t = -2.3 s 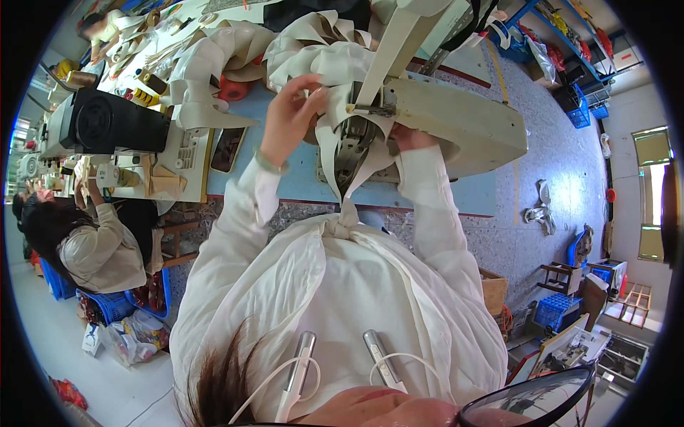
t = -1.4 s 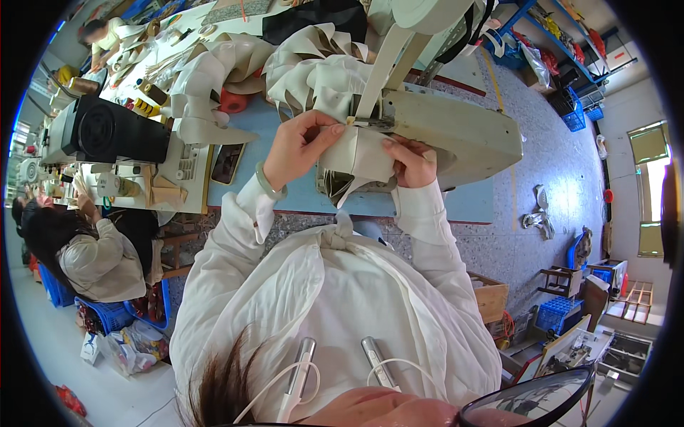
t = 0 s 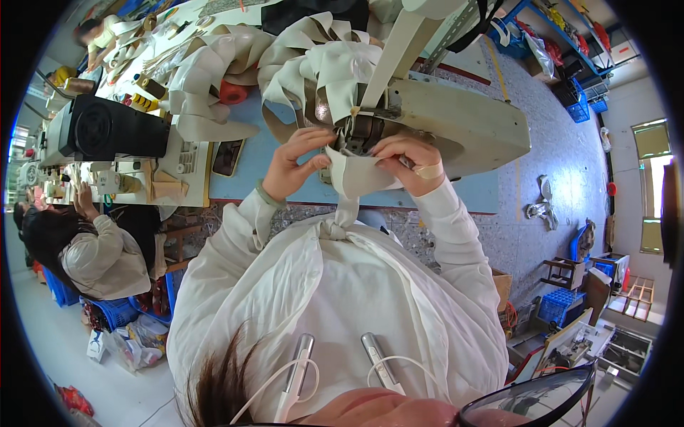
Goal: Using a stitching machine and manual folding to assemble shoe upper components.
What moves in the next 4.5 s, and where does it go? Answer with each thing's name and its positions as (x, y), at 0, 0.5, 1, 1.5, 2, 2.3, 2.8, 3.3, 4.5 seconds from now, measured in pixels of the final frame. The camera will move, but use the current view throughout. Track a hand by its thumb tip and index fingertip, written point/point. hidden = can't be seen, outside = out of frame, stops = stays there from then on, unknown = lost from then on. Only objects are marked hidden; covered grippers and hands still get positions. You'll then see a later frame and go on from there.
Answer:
cream shoe upper piece: (358, 174) (355, 188) (354, 192) (355, 188) (349, 181) (358, 155) (363, 166) (359, 146) hidden
left hand: (328, 164)/(331, 141) (334, 178)/(342, 164) (332, 194)/(340, 186) (333, 181)/(338, 176) (343, 157)/(346, 146) (340, 133)/(335, 128) (344, 165)/(340, 154) (341, 122)/(338, 131) (331, 141)/(329, 138)
right hand: (382, 166)/(383, 157) (387, 183)/(385, 177) (383, 186)/(381, 180) (374, 193)/(373, 180) (380, 170)/(381, 163) (389, 150)/(385, 145) (390, 156)/(387, 147) (391, 133)/(393, 121) (401, 154)/(399, 153)

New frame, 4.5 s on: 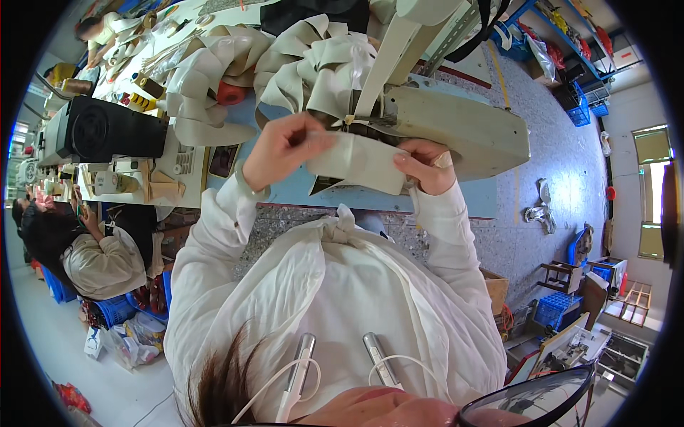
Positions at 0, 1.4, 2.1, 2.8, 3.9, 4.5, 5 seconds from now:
chain of linked cream shoe uppers: (313, 64) (313, 64) (313, 64) (317, 53) (197, 93) (233, 240) (202, 265)
left hand: (326, 148)/(324, 144) (308, 179)/(320, 174) (337, 114)/(335, 124) (333, 123)/(360, 104) (62, 117)/(59, 85) (140, 346)/(113, 330) (166, 341)/(148, 336)
right hand: (396, 161)/(394, 160) (343, 200)/(336, 189) (392, 124)/(391, 116) (379, 194)/(370, 196) (334, 210)/(325, 207) (305, 194)/(292, 186) (291, 218)/(286, 225)

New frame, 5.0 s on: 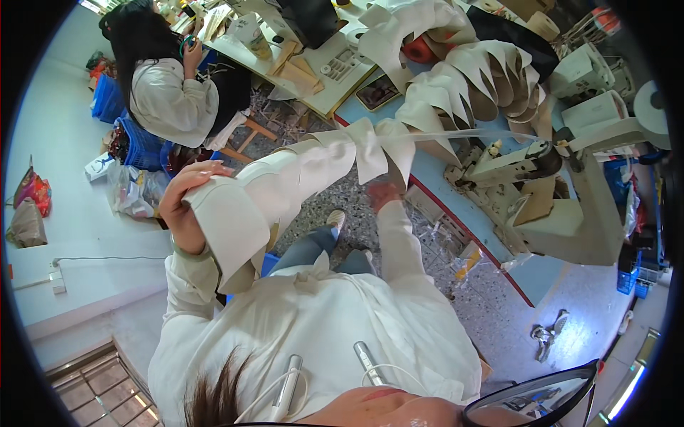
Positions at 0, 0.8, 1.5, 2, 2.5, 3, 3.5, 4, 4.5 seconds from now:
chain of linked cream shoe uppers: (363, 147) (401, 137) (416, 227) (466, 205) (483, 185) (491, 183) (495, 200) (496, 208) (492, 210)
stack of nested cream shoe uppers: hidden hidden hidden (496, 343) (510, 330) (505, 319) (508, 366) (490, 335) (513, 346)
clear tape backing strip: (454, 135) (600, 34) (491, 188) (491, 188) (491, 188) hidden hidden hidden hidden
left hand: (223, 197)/(206, 176) (276, 212)/(283, 202) (432, 331)/(455, 317) (462, 310)/(475, 295) (450, 301)/(468, 298) (483, 299)/(492, 297) (478, 319)/(481, 320) (486, 324)/(494, 314) (473, 319)/(469, 313)

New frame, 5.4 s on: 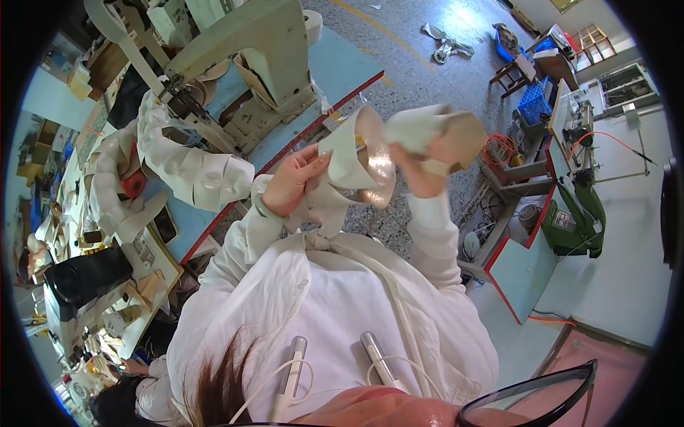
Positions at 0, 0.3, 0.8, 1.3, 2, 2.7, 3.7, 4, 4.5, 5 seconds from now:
chain of linked cream shoe uppers: (203, 176) (207, 176) (204, 167) (199, 168) (180, 166) (191, 165) (190, 157) (195, 167) (194, 167) (185, 164)
stack of nested cream shoe uppers: (430, 137) (363, 161) (383, 121) (360, 149) (338, 147) (356, 131) (329, 142) (345, 132) (312, 141) (292, 161)
left hand: (326, 154)/(336, 150) (338, 157)/(341, 147) (335, 162)/(332, 159) (312, 170)/(323, 164) (293, 167)/(292, 166) (287, 177)/(299, 152) (289, 182)/(290, 168) (280, 174)/(292, 171) (267, 177)/(280, 165) (272, 181)/(280, 162)
right hand: (399, 147)/(412, 132) (370, 172)/(364, 154) (356, 153)/(397, 108) (355, 153)/(372, 135) (313, 177)/(329, 153) (333, 154)/(348, 136) (307, 178)/(325, 155) (324, 153)/(347, 139) (305, 164)/(310, 153) (297, 166)/(294, 161)

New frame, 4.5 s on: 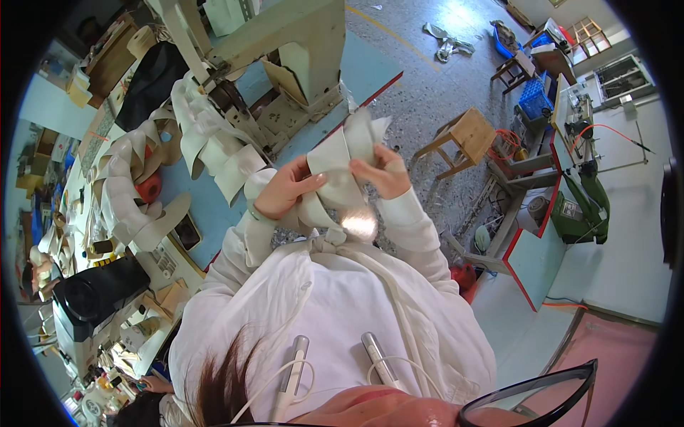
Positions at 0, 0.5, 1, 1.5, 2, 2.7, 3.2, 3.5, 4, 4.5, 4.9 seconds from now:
chain of linked cream shoe uppers: (237, 165) (223, 163) (222, 167) (234, 167) (262, 180) (298, 176) (288, 168) (263, 167) (254, 167) (263, 168) (264, 169)
stack of nested cream shoe uppers: (361, 139) (318, 161) (279, 189) (345, 193) (458, 185) (525, 167) (502, 150) (483, 170) (496, 135) (457, 161) (489, 155)
clear tape backing strip: hidden (264, 139) (201, 106) (163, 88) (121, 122) hidden hidden hidden hidden hidden hidden
left hand: (321, 174)/(329, 163) (325, 179)/(328, 159) (188, 111)/(175, 107) (146, 90)/(145, 91) (81, 147)/(77, 142) (425, 183)/(426, 186) (402, 187)/(402, 156) (392, 175)/(388, 157) (383, 175)/(376, 177) (374, 175)/(375, 158) (381, 181)/(379, 172)
right hand: (356, 162)/(358, 150) (347, 163)/(341, 159) (328, 218)/(336, 190) (364, 226)/(370, 200) (433, 198)/(442, 178) (454, 175)/(472, 160) (420, 159)/(439, 139) (418, 177)/(404, 152) (407, 171)/(437, 141) (423, 168)/(412, 163) (410, 171)/(434, 155)

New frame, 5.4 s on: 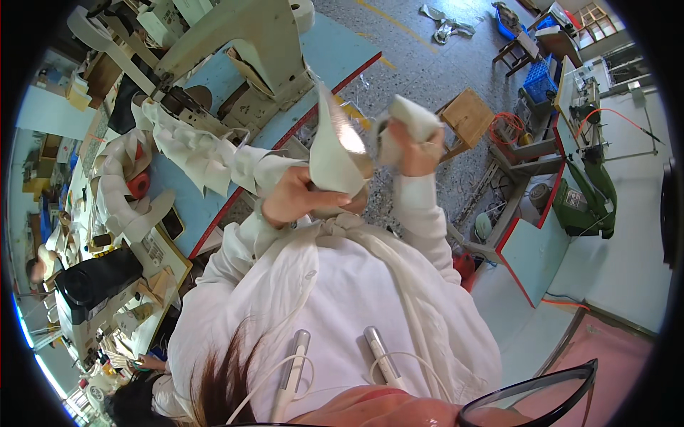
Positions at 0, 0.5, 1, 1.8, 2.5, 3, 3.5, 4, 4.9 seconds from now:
chain of linked cream shoe uppers: (214, 163) (217, 166) (217, 164) (203, 155) (215, 148) (197, 155) (190, 156) (223, 169) (191, 194)
stack of nested cream shoe uppers: (408, 126) (362, 146) (362, 132) (377, 117) (344, 33) (337, 47) stops
left hand: (341, 199)/(344, 185) (315, 159)/(319, 152) (327, 151)/(322, 143) (304, 160)/(288, 174) (289, 143)/(288, 149) (230, 145)/(232, 137) (172, 118)/(163, 118) (181, 154)/(188, 153) (272, 180)/(289, 166)
right hand: (383, 131)/(411, 114) (346, 180)/(357, 148) (332, 173)/(362, 134) (358, 125)/(390, 120) (330, 77)/(327, 41) (314, 151)/(312, 150) (303, 176)/(299, 165) (418, 174)/(413, 151) (297, 169)/(319, 119)

